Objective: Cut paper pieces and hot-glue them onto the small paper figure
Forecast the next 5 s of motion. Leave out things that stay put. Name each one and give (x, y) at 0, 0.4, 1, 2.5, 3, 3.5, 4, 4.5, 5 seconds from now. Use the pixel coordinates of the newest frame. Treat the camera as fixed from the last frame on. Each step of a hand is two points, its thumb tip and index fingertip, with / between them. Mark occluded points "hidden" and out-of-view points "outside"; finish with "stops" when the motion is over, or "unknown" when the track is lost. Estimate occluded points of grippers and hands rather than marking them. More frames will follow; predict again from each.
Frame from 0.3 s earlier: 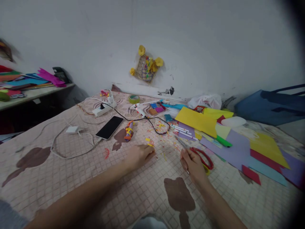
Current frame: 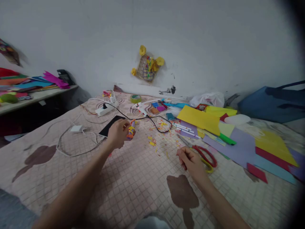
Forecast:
right hand: (178, 150)/(179, 157) (162, 145)/(164, 152) (135, 125)/(131, 125) (135, 128)/(130, 127) (134, 129)/(130, 128) stops

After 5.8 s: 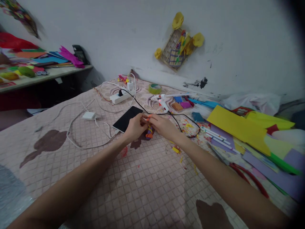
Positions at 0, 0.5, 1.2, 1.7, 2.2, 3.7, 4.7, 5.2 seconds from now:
small yellow paper piece: hidden hidden hidden hidden hidden hidden (179, 150) (178, 142)
purple and orange paper figure: (150, 131) (149, 131) (149, 132) (150, 129) (150, 128) (150, 127) (157, 127) (157, 127)
left hand: (147, 125)/(149, 120) (147, 125)/(149, 120) (147, 125)/(148, 120) (148, 125)/(147, 121) (149, 125)/(149, 121) (146, 125)/(145, 120) (176, 148)/(177, 149) (178, 141)/(174, 142)
right hand: (152, 124)/(148, 124) (152, 124)/(147, 124) (151, 126)/(148, 127) (162, 124)/(158, 125) (155, 126)/(154, 124) (172, 127)/(172, 126) (252, 160)/(246, 163) (243, 164)/(242, 167)

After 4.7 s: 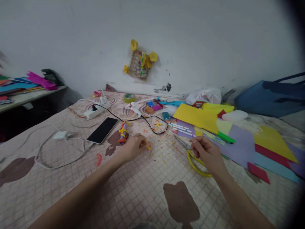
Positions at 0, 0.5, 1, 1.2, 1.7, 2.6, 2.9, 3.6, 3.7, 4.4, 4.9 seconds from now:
red and yellow scissors: (192, 155) (192, 155) (192, 155) (192, 155) (192, 155) (192, 155) (192, 155) (192, 154) (192, 154) (186, 147) (182, 150)
small yellow paper piece: (148, 147) (144, 140) (144, 141) (146, 142) (157, 156) (165, 155) (159, 159) (155, 161) (156, 160) (168, 151) (167, 156)
left hand: (146, 146)/(147, 147) (143, 140)/(141, 141) (145, 142)/(144, 141) (145, 143)/(145, 141) (155, 156)/(155, 154) (140, 137)/(134, 146) (155, 152)/(154, 153) (157, 160)/(153, 164) (158, 159)/(154, 164) (168, 153)/(164, 156) (169, 158)/(164, 161)
right hand: (192, 140)/(192, 144) (191, 144)/(192, 148) (165, 159)/(159, 155) (159, 160)/(155, 155) (159, 156)/(161, 161) (168, 155)/(169, 161) (163, 159)/(164, 164) (195, 157)/(202, 156) (194, 159)/(202, 157) (174, 153)/(176, 150) (169, 156)/(173, 154)

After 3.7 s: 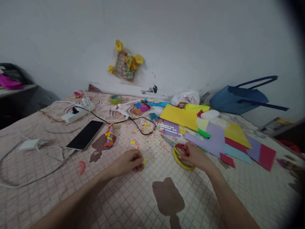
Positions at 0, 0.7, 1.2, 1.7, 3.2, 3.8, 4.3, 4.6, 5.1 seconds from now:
red and yellow scissors: (177, 151) (172, 145) (167, 148) (168, 149) (153, 163) stops
small yellow paper piece: (144, 160) (155, 151) (155, 155) (154, 156) (142, 139) stops
left hand: (146, 159)/(142, 164) (155, 152)/(152, 156) (157, 157)/(152, 161) (155, 155)/(151, 159) (141, 140)/(142, 143) (141, 140)/(142, 143) stops
right hand: (179, 155)/(185, 153) (160, 152)/(162, 149) (156, 155)/(160, 153) (157, 154)/(159, 154) (148, 170)/(152, 176) (149, 170)/(153, 175) (148, 170)/(153, 175) (149, 171)/(154, 176) (150, 169)/(157, 176)

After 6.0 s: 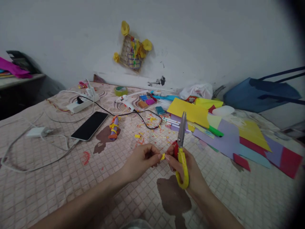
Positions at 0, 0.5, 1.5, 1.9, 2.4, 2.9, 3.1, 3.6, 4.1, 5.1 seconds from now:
red and yellow scissors: (180, 150) (168, 157) (161, 161) (161, 160) (161, 160) (178, 149) (178, 150) (178, 149) (179, 149) (163, 161)
small yellow paper piece: (163, 156) (151, 138) (147, 135) (147, 134) (146, 134) (161, 155) (165, 162) (161, 159) (161, 159) (147, 137)
left hand: (164, 156)/(159, 159) (152, 139)/(150, 143) (148, 136)/(147, 140) (149, 136)/(148, 140) (148, 135)/(147, 139) (158, 153)/(161, 154) (160, 160)/(166, 161) (162, 157)/(159, 159) (165, 159)/(160, 160) (149, 135)/(146, 138)
right hand: (165, 155)/(168, 154) (161, 160)/(159, 166) (154, 166)/(159, 173) (154, 165)/(159, 173) (154, 166)/(159, 173) (169, 152)/(166, 162) (166, 157)/(168, 160) (163, 158)/(168, 159) (163, 156)/(168, 158) (157, 169)/(161, 174)

